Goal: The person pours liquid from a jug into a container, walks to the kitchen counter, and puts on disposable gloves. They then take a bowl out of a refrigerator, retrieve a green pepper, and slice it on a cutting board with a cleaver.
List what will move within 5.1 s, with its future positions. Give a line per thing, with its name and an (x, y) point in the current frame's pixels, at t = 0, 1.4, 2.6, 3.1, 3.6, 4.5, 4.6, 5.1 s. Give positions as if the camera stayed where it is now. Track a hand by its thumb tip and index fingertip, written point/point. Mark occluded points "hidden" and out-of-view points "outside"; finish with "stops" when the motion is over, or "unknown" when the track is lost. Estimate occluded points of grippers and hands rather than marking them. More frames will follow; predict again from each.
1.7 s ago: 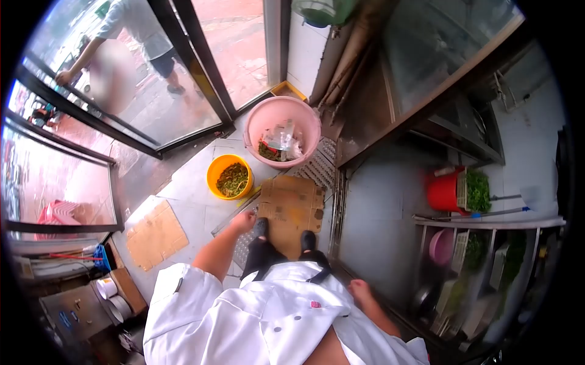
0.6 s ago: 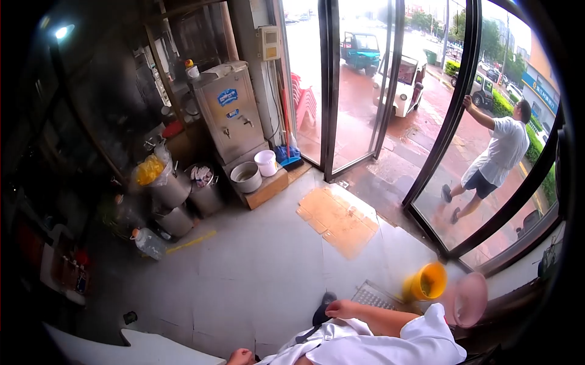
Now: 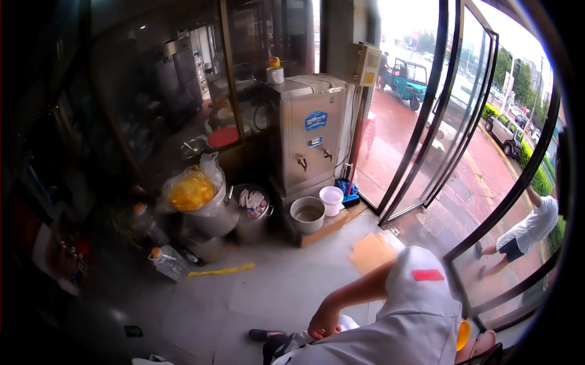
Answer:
white tub of chopped peppers: hidden hidden (124, 127) (124, 127) (124, 127) (121, 119) (117, 125) (99, 157)
left hand: (250, 349)/(249, 348) (76, 271)/(78, 271) (81, 170)/(83, 171) (106, 144)/(107, 145) (126, 125)/(127, 127) (123, 121)/(125, 120) (120, 125)/(122, 125) (102, 159)/(104, 158)
right hand: (330, 339)/(327, 341) (74, 241)/(75, 240) (86, 173)/(88, 173) (107, 139)/(108, 140) (142, 126)/(143, 127) (164, 109)/(164, 109) (157, 112)/(157, 112) (148, 121)/(149, 121)

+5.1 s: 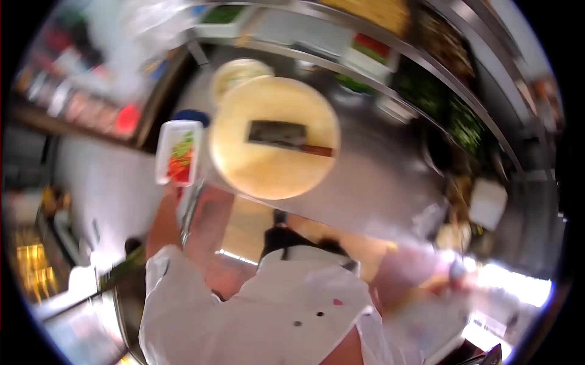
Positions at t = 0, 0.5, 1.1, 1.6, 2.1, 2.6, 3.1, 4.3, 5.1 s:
white tub of chopped peppers: (179, 153) (195, 134) stops
clear disposable glove: (427, 219) (427, 219) (422, 211) (442, 209) (408, 243) (387, 288) (349, 321) (379, 330) outside
left hand: (172, 175)/(177, 184) (219, 180)/(219, 190) (356, 259)/(354, 254) (396, 259)/(396, 254) (413, 254)/(413, 247) (401, 300)/(397, 301) (362, 335)/(358, 327) (376, 348)/(377, 343) outside
right hand: (361, 286)/(358, 289) (393, 263)/(390, 263) (438, 199)/(439, 194) (456, 218)/(457, 217) (417, 280)/(419, 273) (407, 309)/(394, 303) (373, 328)/(368, 328) (381, 350)/(385, 346) outside

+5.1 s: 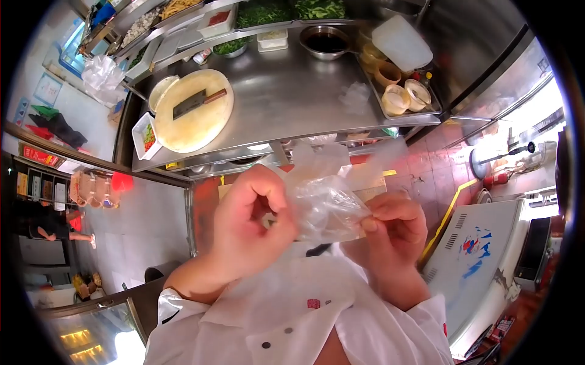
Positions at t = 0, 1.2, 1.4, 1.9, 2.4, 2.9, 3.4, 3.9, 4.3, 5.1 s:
clear disposable glove: (324, 196) (301, 172) (296, 176) (292, 174) hidden hidden hidden hidden hidden hidden
steel lower refrigerator door: hidden hidden hidden hidden hidden hidden (436, 135) (436, 135) (436, 135) (445, 146)
left hand: (288, 214)/(278, 202) (300, 169)/(315, 172) (297, 165)/(313, 165) (297, 157)/(308, 167) (293, 134)/(314, 137) (437, 176)/(449, 212) (527, 219)/(525, 249) (536, 208)/(529, 229) (533, 176)/(534, 184) (501, 152)/(498, 144)
right hand: (365, 223)/(380, 214) (295, 193)/(296, 193) (295, 198)/(295, 193) (291, 197)/(293, 195) (301, 191)/(301, 185) (379, 203)/(374, 198) (500, 224)/(496, 224) (513, 199)/(512, 199) (499, 177)/(498, 179) (508, 170)/(504, 172)

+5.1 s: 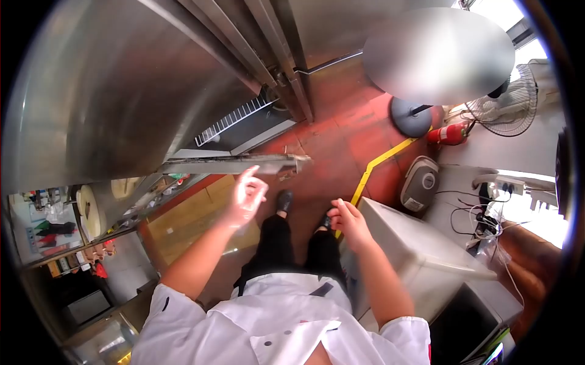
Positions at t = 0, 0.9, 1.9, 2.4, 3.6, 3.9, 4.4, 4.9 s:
steel lower refrigerator door: (233, 165) (226, 218) (201, 215) (201, 215) (201, 215) (201, 215) (182, 225) (183, 217)
white bowl of yellow food with ladle: hidden hidden (280, 96) (283, 94) (269, 159) (205, 209) (133, 289) (146, 298)
left hand: (264, 188)/(255, 167) (207, 235)/(182, 229) (280, 120)/(283, 122) (281, 105)/(280, 107) (269, 177)/(271, 180) (217, 236)/(223, 241) (155, 304)/(157, 305) (158, 309)/(158, 307)
right hand: (340, 202)/(332, 205) (315, 155)/(317, 146) (265, 44)/(295, 20) (266, 46)/(289, 25) (249, 25)/(268, 5) (282, 96)/(284, 75) (176, 302)/(169, 288) (175, 290)/(179, 280)

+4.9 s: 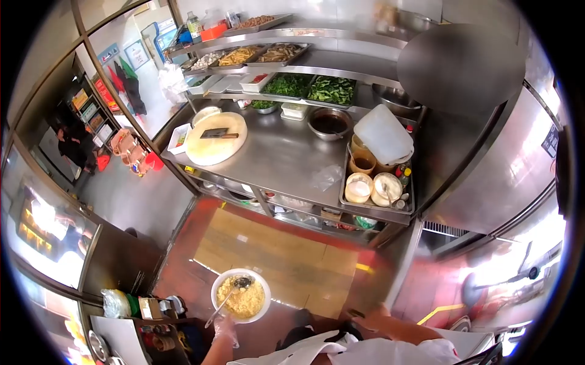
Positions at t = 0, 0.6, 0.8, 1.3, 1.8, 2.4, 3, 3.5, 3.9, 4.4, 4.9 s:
clear disposable glove: (326, 177) (326, 177) (326, 177) (330, 157) (323, 130) (278, 135) hidden hidden hidden hidden hidden
steel lower refrigerator door: (404, 265) (424, 265) (424, 265) hidden hidden hidden hidden hidden hidden hidden hidden
white bowl of yellow food with ladle: (240, 296) (236, 218) (234, 190) (282, 172) (318, 171) (323, 168) stops
left hand: (229, 315)/(224, 310) (217, 241)/(218, 243) (216, 214)/(216, 214) (263, 180)/(262, 183) (304, 175)/(302, 179) (208, 232)/(208, 235) (153, 244)/(155, 241) (127, 210)/(129, 213) (120, 213)/(121, 215) (89, 181)/(89, 183) (113, 147)/(114, 149)
right hand: (355, 319)/(360, 313) (326, 207)/(329, 196) (325, 177)/(327, 162) (338, 155)/(340, 157) (322, 129)/(322, 129) (267, 134)/(267, 133) (204, 140)/(205, 130) (140, 172)/(141, 173) (125, 163)/(126, 164) (141, 165)/(143, 165) (118, 132)/(119, 134)

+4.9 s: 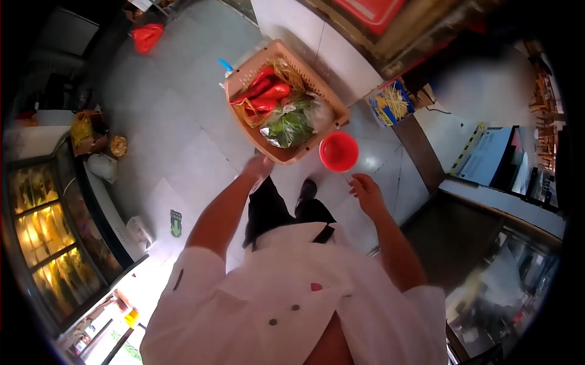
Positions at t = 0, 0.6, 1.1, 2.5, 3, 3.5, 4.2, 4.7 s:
long green pepper: hidden (276, 115) (242, 74) (399, 339) (439, 329) (457, 322) (457, 315) (459, 314)
cleaver with wooden handle: (460, 307) (460, 307) (460, 307) (460, 307) (460, 307) (460, 307) (463, 317) (458, 320)
left hand: (273, 161)/(270, 160) (266, 114)/(267, 122) (213, 74)/(222, 69) (397, 345)/(399, 338) (439, 331)/(436, 329) (460, 322)/(458, 319) (456, 315)/(459, 313) (458, 315)/(462, 313)
right hand: (355, 180)/(352, 179) (294, 189)/(292, 191) (296, 190)/(295, 190) (330, 332)/(327, 329) (415, 344)/(413, 342) (458, 319)/(463, 315) (460, 329)/(460, 328) (454, 332)/(454, 332)

